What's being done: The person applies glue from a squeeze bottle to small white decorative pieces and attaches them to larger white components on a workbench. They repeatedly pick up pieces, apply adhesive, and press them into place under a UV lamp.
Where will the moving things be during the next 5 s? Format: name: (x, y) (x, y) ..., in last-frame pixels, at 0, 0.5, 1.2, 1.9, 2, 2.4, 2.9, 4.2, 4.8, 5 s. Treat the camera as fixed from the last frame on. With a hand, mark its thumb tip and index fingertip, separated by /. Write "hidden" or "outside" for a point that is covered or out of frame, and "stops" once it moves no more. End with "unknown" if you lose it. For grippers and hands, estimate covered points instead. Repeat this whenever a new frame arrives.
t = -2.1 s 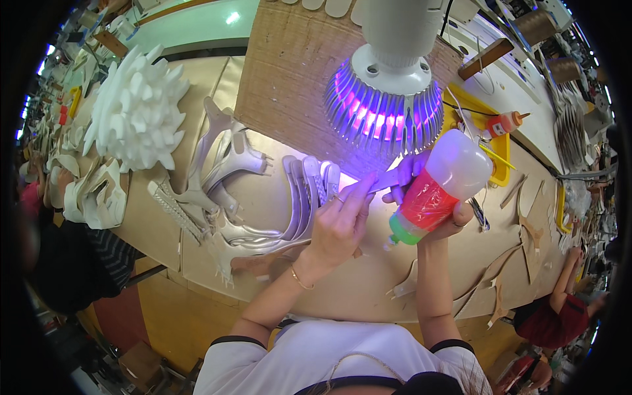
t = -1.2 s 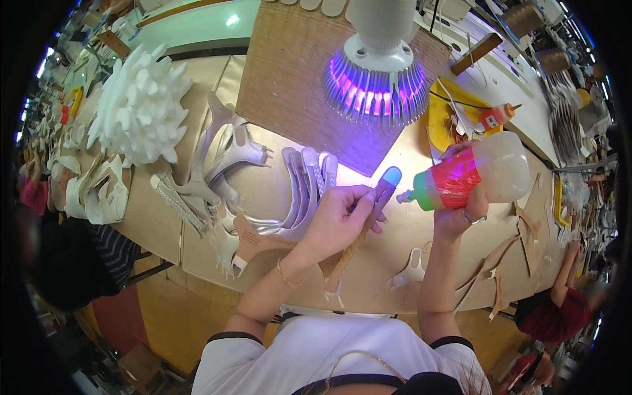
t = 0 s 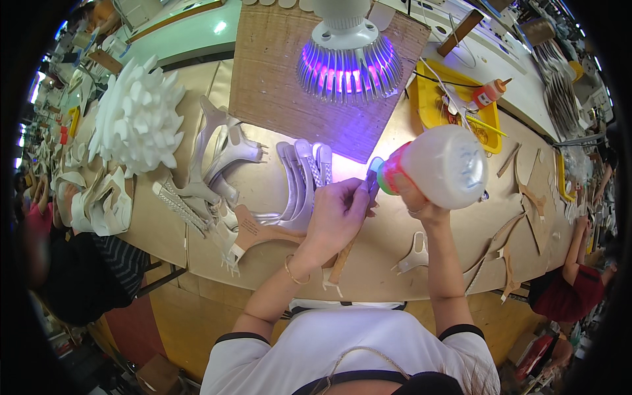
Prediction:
glue squeeze bottle with red label and green cap: (433, 168) (443, 164) (455, 170) (440, 157) (442, 149) (446, 157) (460, 169) (462, 260) hidden hidden
tan and silver forked shoe strap: (351, 244) (352, 239) (356, 237) (354, 243) (354, 243) (349, 241) (341, 241) (435, 238) (442, 248) (405, 223)
left hand: (363, 185)/(372, 197) (361, 180)/(372, 194) (361, 178)/(374, 189) (364, 191)/(379, 196) (364, 193)/(379, 197) (359, 190)/(373, 193) (350, 196)/(364, 201) (460, 224)/(460, 215) (479, 195)/(469, 197) (469, 196)/(465, 191)
right hand: (384, 184)/(395, 160) (392, 178)/(408, 155) (413, 175)/(438, 153) (396, 161)/(416, 143) (396, 156)/(412, 141) (404, 160)/(420, 147) (424, 172)/(443, 154) (465, 250)/(472, 246) (462, 195)/(449, 187) (429, 174)/(414, 165)

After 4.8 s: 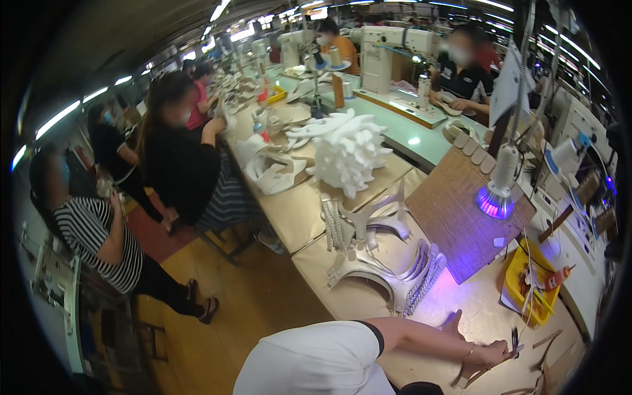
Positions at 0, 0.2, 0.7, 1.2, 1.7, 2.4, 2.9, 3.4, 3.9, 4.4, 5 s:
glue squeeze bottle with red label and green cap: hidden hidden hidden hidden (506, 307) (498, 278) (495, 276) (505, 277) (520, 282) (499, 278) (502, 286)
tan and silver forked shoe strap: (468, 365) (455, 333) stops
tan and silver forked shoe strap: hidden hidden hidden hidden (437, 313) (436, 320) (438, 319) (433, 315) (432, 324) stops
left hand: (511, 354)/(502, 355) (503, 354)/(502, 350) (551, 302)/(556, 286) (509, 293)/(517, 262) (468, 281)/(470, 277) (456, 276)/(461, 267) (460, 272)/(467, 260) (460, 257)/(464, 261) (464, 266)/(463, 266) stops
right hand: (503, 334)/(497, 329) (492, 304)/(485, 299) (457, 258)/(447, 255) (460, 252)/(446, 247) (526, 303)/(503, 276) (517, 281)/(493, 257) (515, 281)/(493, 254) (522, 283)/(507, 255) (508, 277)/(543, 270) (477, 273)/(520, 266) (473, 274)/(512, 270)

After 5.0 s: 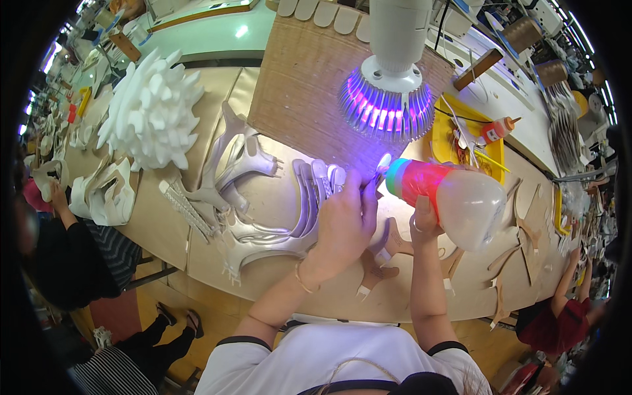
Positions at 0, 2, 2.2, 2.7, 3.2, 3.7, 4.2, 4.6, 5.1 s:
glue squeeze bottle with red label and green cap: (446, 197) (452, 211) (451, 206) (454, 188) (446, 180) (450, 181) (449, 182) (459, 184) (462, 181)
left hand: (373, 186)/(370, 184) (363, 183)/(375, 182) (363, 179)/(376, 179) (366, 186)/(374, 188) (366, 190)/(373, 191) (372, 195)/(378, 196) (374, 196)/(378, 197) (372, 197)/(377, 198) (373, 189)/(372, 188)
right hand: (396, 197)/(451, 166) (414, 210)/(465, 181) (409, 207)/(463, 176) (409, 187)/(445, 163) (404, 181)/(429, 161) (413, 179)/(437, 162) (405, 185)/(430, 169) (417, 181)/(446, 165) (431, 177)/(460, 164)

